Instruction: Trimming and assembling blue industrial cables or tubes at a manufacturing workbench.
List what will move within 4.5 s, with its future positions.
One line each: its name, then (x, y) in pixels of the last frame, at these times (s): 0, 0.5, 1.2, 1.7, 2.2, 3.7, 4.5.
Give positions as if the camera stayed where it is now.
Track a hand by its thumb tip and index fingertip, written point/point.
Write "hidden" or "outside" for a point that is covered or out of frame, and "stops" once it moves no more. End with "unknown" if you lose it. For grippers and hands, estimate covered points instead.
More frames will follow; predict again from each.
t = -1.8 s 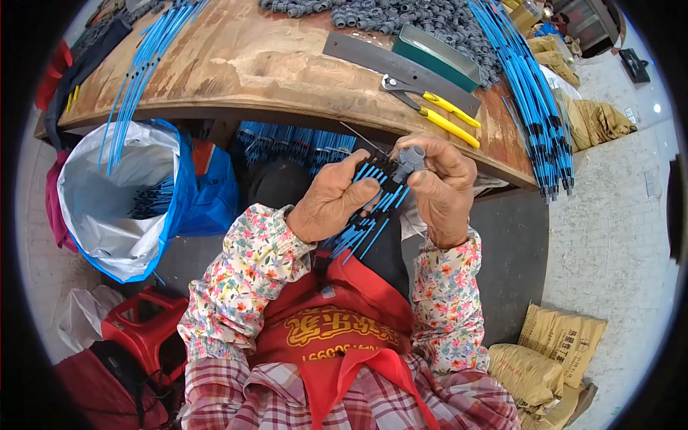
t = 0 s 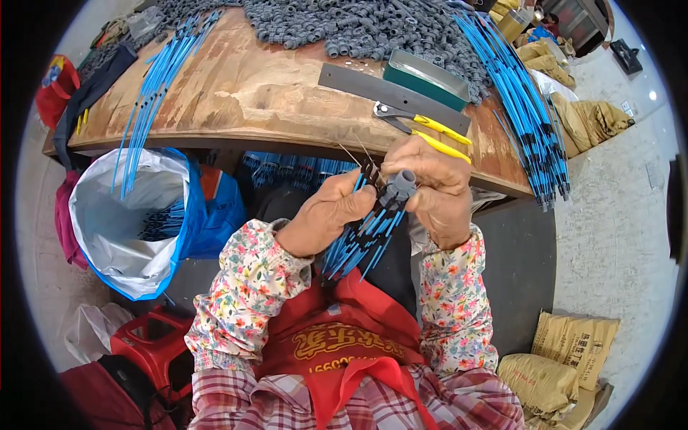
blue rib bundle with grey hub: (371, 224) (346, 219) (380, 214) (378, 223) (375, 232) (386, 226) (386, 247)
left hand: (367, 200)/(387, 197) (353, 195)/(374, 184) (381, 210)/(373, 182) (381, 216)/(379, 196) (374, 214)/(380, 207) (382, 221)/(374, 209) (387, 254)/(384, 238)
right hand: (411, 221)/(387, 175) (373, 186)/(384, 132) (400, 199)/(405, 168) (392, 216)/(395, 181) (392, 215)/(394, 179) (400, 213)/(404, 181) (403, 254)/(411, 207)

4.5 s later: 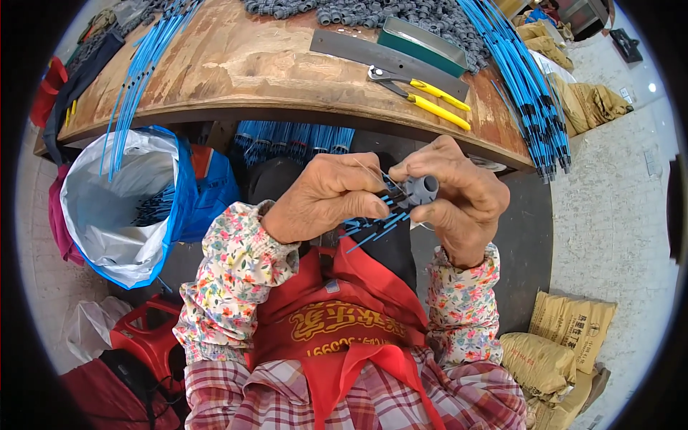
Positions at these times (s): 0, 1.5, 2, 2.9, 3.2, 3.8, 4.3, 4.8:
blue rib bundle with grey hub: (385, 211) (424, 202) (422, 199) (333, 161) (307, 143) (273, 171) (253, 167) (260, 172)
left hand: (386, 218)/(382, 202) (408, 196)/(406, 191) (413, 196)/(404, 195) (357, 152)/(344, 117) (322, 146)/(306, 124) (233, 109)/(256, 117) (221, 135)/(252, 134) (248, 151)/(265, 142)
right hand: (404, 216)/(411, 164) (464, 206)/(458, 155) (474, 194)/(455, 148) (331, 146)/(348, 125) (296, 148)/(325, 121) (296, 191)/(309, 139) (284, 203)/(268, 164) (285, 200)/(279, 168)

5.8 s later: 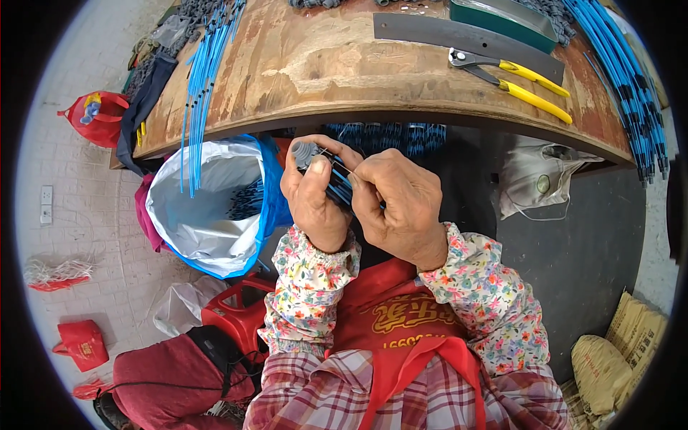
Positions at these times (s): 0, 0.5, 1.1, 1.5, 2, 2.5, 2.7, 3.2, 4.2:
blue rib bundle with grey hub: (337, 183) (341, 179) (357, 197) (368, 200) (370, 198) (376, 195) (365, 190) (368, 190) (378, 208)
yellow-handled cutting pliers: (507, 80) (507, 80) (507, 80) (507, 80) (507, 80) (507, 80) (507, 80) (502, 76) (445, 173)
left hand: (318, 160)/(336, 139) (331, 158)/(345, 140) (340, 169)/(355, 125) (346, 176)/(362, 140) (358, 165)/(360, 148) (370, 169)/(370, 150) (322, 150)/(337, 130) (347, 147)/(361, 138) (371, 159)/(384, 135)
right hand: (362, 174)/(363, 173) (363, 165)/(362, 162) (351, 179)/(364, 147) (362, 180)/(377, 164) (394, 211)/(395, 197) (400, 212)/(397, 200) (472, 143)/(482, 128) (527, 106)/(532, 88) (478, 199)/(456, 154)

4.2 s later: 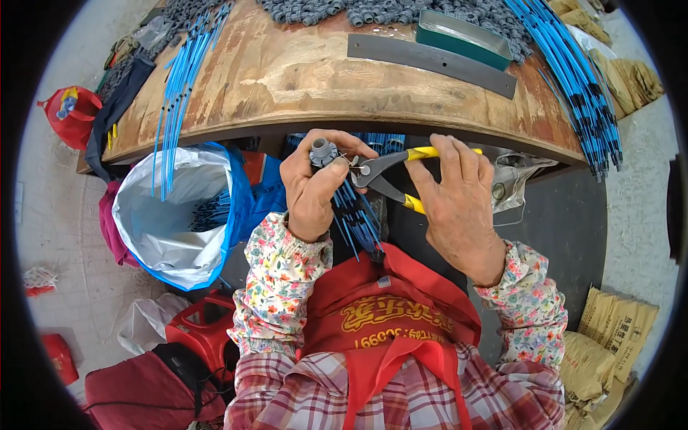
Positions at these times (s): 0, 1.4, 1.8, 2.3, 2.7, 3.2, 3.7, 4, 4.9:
blue rib bundle with grey hub: (348, 204) (391, 230) (392, 218) (400, 247) (392, 220) (400, 250) (387, 224) (398, 243) (384, 226)
yellow-handled cutting pliers: (406, 177) (444, 280) (440, 242) (436, 297) (437, 237) (443, 290) (436, 237) (438, 289) (437, 263)
left hand: (343, 158)/(354, 140) (404, 250)/(411, 222) (408, 228)/(409, 209) (414, 267)/(418, 240) (412, 226)/(404, 207) (415, 262)/(421, 238) (402, 234)/(403, 216) (412, 257)/(417, 235) (395, 232)/(403, 212)
right hand: (438, 199)/(416, 159) (461, 328)/(454, 300) (446, 276)/(452, 237) (446, 306)/(436, 278) (442, 255)/(458, 218) (450, 321)/(437, 298) (438, 293)/(440, 257) (445, 326)/(429, 308) (448, 293)/(453, 284)

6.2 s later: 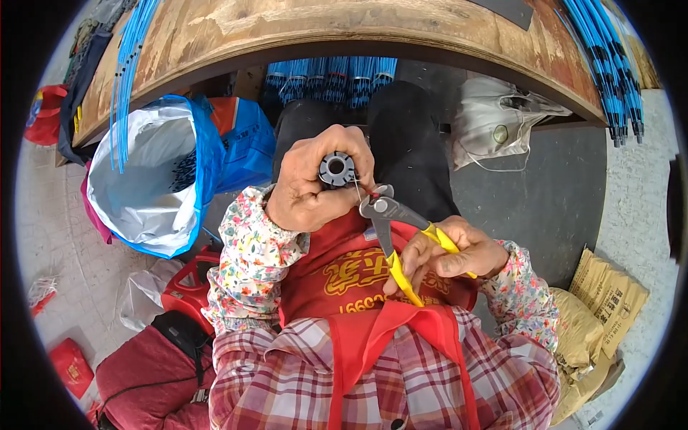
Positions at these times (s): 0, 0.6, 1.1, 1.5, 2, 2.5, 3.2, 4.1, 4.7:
blue rib bundle with grey hub: (338, 172) (350, 182) (359, 178) (355, 175) (358, 174) (348, 178) (342, 167) (331, 172) (341, 160)
yellow-handled cutting pliers: (411, 242) (413, 243) (434, 221) (437, 203) (437, 202) (431, 209) (416, 225) (410, 223) (419, 194)
left hand: (359, 191)/(361, 166) (369, 207)/(369, 188) (363, 195)/(368, 178) (360, 199)/(382, 165) (356, 183)/(383, 155) (362, 190)/(364, 174) (356, 203)/(369, 165) (350, 211)/(368, 167) (367, 196)/(373, 153)
right hand: (443, 272)/(410, 273) (453, 269)/(414, 275) (452, 273)/(454, 228) (436, 252)/(459, 174) (438, 257)/(451, 183) (431, 259)/(457, 191) (438, 294)/(428, 241) (431, 270)/(434, 233) (431, 241)/(451, 204)

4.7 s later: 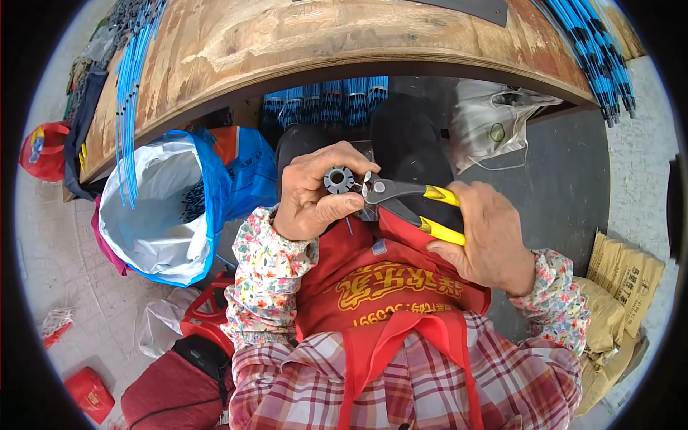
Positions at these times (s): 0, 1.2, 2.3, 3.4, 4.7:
yellow-handled cutting pliers: (419, 205) (398, 242) (395, 233) (404, 230) (418, 207)
left hand: (366, 214)/(370, 173) (343, 216)/(366, 183) (335, 210)/(363, 182) (352, 195)/(370, 178) (337, 150)/(375, 173)
right hand: (435, 249)/(451, 211) (433, 289)/(420, 256) (417, 270)/(416, 258) (434, 253)/(424, 271) (437, 245)/(446, 244)

